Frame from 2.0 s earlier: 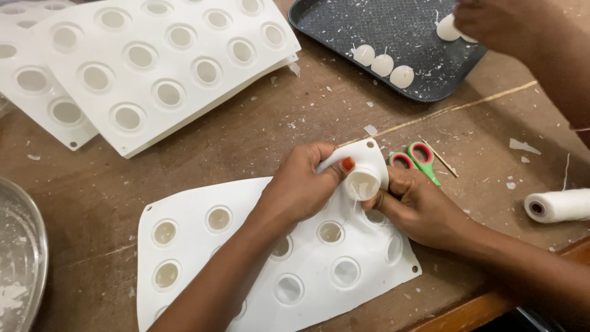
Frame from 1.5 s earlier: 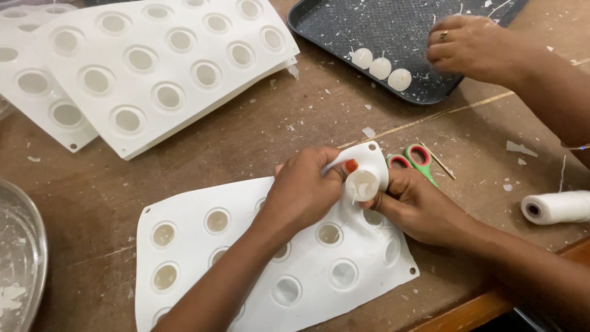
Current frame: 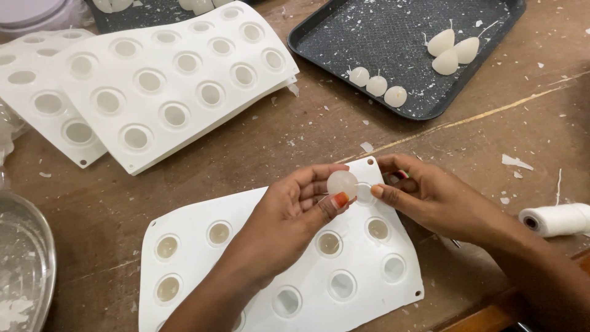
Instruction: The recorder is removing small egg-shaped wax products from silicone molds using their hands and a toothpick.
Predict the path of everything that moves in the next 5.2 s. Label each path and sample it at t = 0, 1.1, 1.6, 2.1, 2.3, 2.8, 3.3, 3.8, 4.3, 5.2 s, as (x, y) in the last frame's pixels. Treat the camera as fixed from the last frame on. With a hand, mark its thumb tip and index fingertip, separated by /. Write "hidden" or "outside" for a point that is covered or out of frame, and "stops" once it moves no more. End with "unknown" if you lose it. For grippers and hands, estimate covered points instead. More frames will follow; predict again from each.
white silicone mold: (281, 258) (282, 260) (282, 260) (282, 260) (282, 260) (282, 260) (283, 265) (281, 268) (285, 265) (284, 272)
egg-shaped wax candle: (342, 185) (361, 158) (409, 99) (409, 97) (408, 106) (402, 114) stops
egg-shaped wax candle: hidden (320, 209) (320, 209) (320, 209) (320, 209) (320, 209) (320, 209) hidden hidden (330, 234)
left hand: (346, 200)/(350, 173) (221, 212)/(249, 216) unknown
right hand: (376, 192)/(364, 173) (378, 159)/(352, 154) (407, 108)/(411, 91) (416, 108)/(406, 88) (428, 104)/(409, 94) (341, 169)/(340, 151) (319, 203)/(312, 178) (322, 210)/(319, 191) (332, 254)/(305, 214) (341, 241)/(321, 227)

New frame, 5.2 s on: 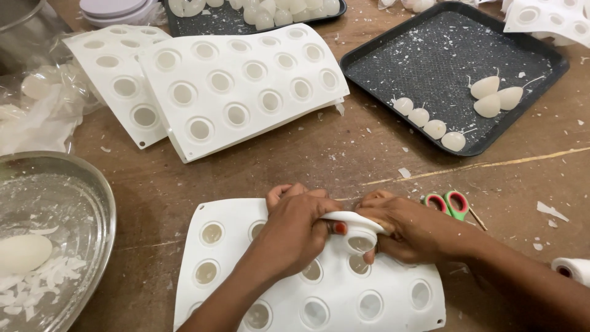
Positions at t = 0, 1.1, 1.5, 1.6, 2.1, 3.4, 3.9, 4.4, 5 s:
egg-shaped wax candle: (360, 242) (353, 239) (354, 238) (354, 239) (360, 234) (355, 215) (453, 104) (461, 130) (465, 129)
left hand: (318, 227)/(342, 229) (326, 217)/(343, 215) (325, 221)/(335, 218) (327, 222)/(335, 219) (346, 228)/(357, 200) (363, 239)/(355, 193) (355, 245)/(338, 199) (350, 243)/(338, 207) (342, 225)/(343, 219)
right hand: (372, 249)/(354, 233) (365, 247)/(340, 229) (364, 245)/(344, 233) (364, 247)/(357, 243) (369, 253)/(350, 229) (370, 209)/(340, 205) (468, 108)/(451, 98) (477, 140)/(452, 120) (395, 191)/(387, 178)

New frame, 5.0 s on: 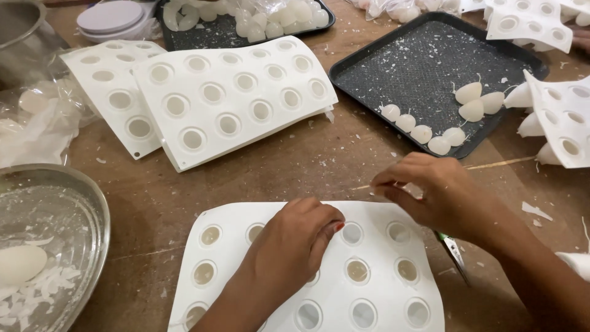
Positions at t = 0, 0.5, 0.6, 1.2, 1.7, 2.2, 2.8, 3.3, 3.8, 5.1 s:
white silicone mold: (307, 272) (307, 272) (307, 272) (299, 261) (305, 261) (302, 260) (306, 259) (308, 258) (308, 253) (311, 257)
egg-shaped wax candle: (407, 269) (407, 269) (407, 269) (407, 269) hidden hidden hidden (384, 228) (386, 228) (392, 244)
left hand: (334, 228)/(335, 222) (372, 314)/(366, 296) (384, 328)/(382, 293) (387, 298)/(391, 269) (429, 289)/(390, 213) (372, 253)/(371, 215) (388, 255)/(379, 232) (383, 257)/(388, 242) (391, 253)/(389, 250) (406, 255)/(393, 235)
right hand: (386, 194)/(379, 182) (391, 222)/(380, 215) (403, 221)/(394, 212) (423, 270)/(401, 248) (411, 239)/(396, 219) (394, 254)/(385, 213) (412, 239)/(402, 222) (401, 234)/(411, 230) (397, 244)/(414, 239) (410, 247)/(433, 251)

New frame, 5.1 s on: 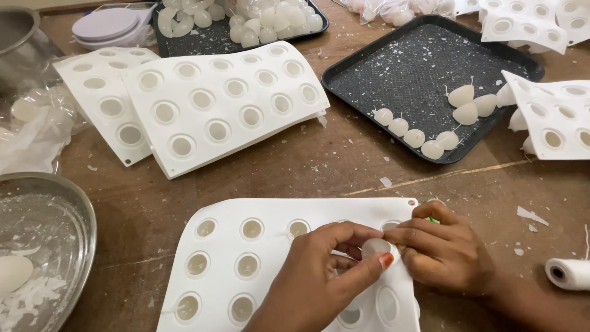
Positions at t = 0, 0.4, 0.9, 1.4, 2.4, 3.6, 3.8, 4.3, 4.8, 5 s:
egg-shaped wax candle: (376, 252) (367, 257) (358, 252) (291, 226) (306, 272) (327, 281) (336, 272) (450, 109) (466, 121) (463, 120)
left hand: (391, 262)/(380, 242) (379, 264)/(369, 252) (357, 246)/(368, 239) (300, 233)/(310, 221) (298, 280)/(308, 244) (304, 288)/(312, 259) (308, 293)/(307, 275) (286, 270)/(287, 237) (299, 290)/(285, 239) (296, 289)/(284, 238)
right hand: (398, 253)/(421, 257) (391, 261)/(417, 267) (412, 248)/(391, 245) (409, 219)/(401, 207) (318, 298)/(310, 259) (344, 285)/(333, 257) (351, 279)/(341, 243) (449, 118)/(462, 97) (473, 126)/(462, 111) (473, 126)/(456, 112)

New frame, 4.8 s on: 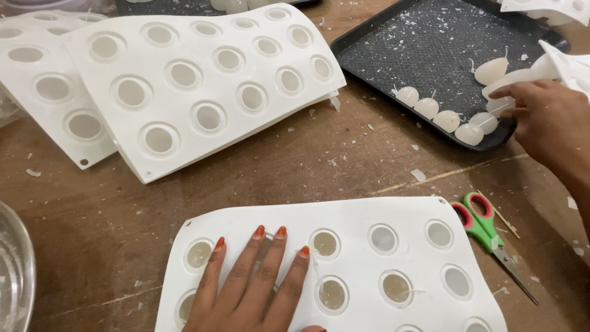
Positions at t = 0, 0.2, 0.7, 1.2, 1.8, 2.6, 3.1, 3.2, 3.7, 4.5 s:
white silicone mold: (332, 290) (332, 290) (332, 290) (321, 290) (324, 294) outside (271, 330) outside outside outside
egg-shaped wax candle: (396, 288) (396, 288) (396, 288) (396, 288) (396, 288) hidden hidden hidden (356, 306) (342, 300)
left hand: (321, 326)/(297, 257) (318, 325)/(295, 256) (320, 308)/(310, 275) (336, 316)/(333, 298) outside/(391, 299) (342, 328)/(339, 288) (340, 316)/(336, 280) (342, 322)/(336, 287) (332, 318)/(332, 283) (347, 327)/(356, 298)
right hand: (507, 113)/(495, 95) (510, 112)/(490, 95) (420, 266)/(399, 245) (383, 244)/(367, 197) (430, 291)/(388, 261) outside/(363, 292) (369, 318)/(373, 280) (368, 311)/(379, 288) (361, 303)/(388, 308) (384, 291)/(388, 280)

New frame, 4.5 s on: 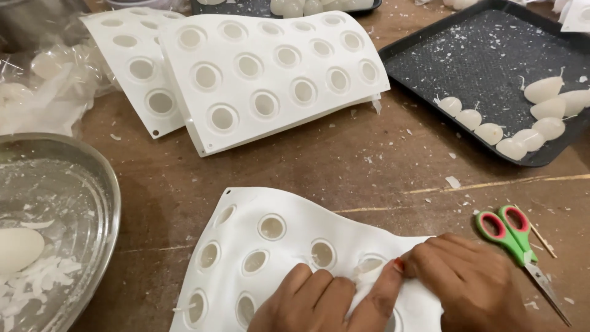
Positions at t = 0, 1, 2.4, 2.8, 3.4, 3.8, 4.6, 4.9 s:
white silicone mold: (309, 284) (300, 281) (325, 274) (331, 275) (333, 275) (331, 276) (314, 265) (314, 262)
egg-shaped wax candle: (371, 272) (365, 273) (398, 278) (405, 297) (407, 276) (420, 256) (538, 103) (513, 116)
left hand: (374, 292)/(385, 267) (366, 290)/(357, 292) (388, 307)/(384, 294) (386, 300)/(384, 290) (397, 303)/(392, 291) (381, 303)/(388, 284) (359, 292)/(368, 260) (362, 296)/(372, 262)
right hand: (409, 276)/(414, 266) (404, 318)/(397, 279) (455, 305)/(424, 274) (469, 317)/(420, 270) (451, 301)/(393, 261) (434, 279)/(416, 247) (528, 106)/(545, 92) (505, 117)/(521, 105)

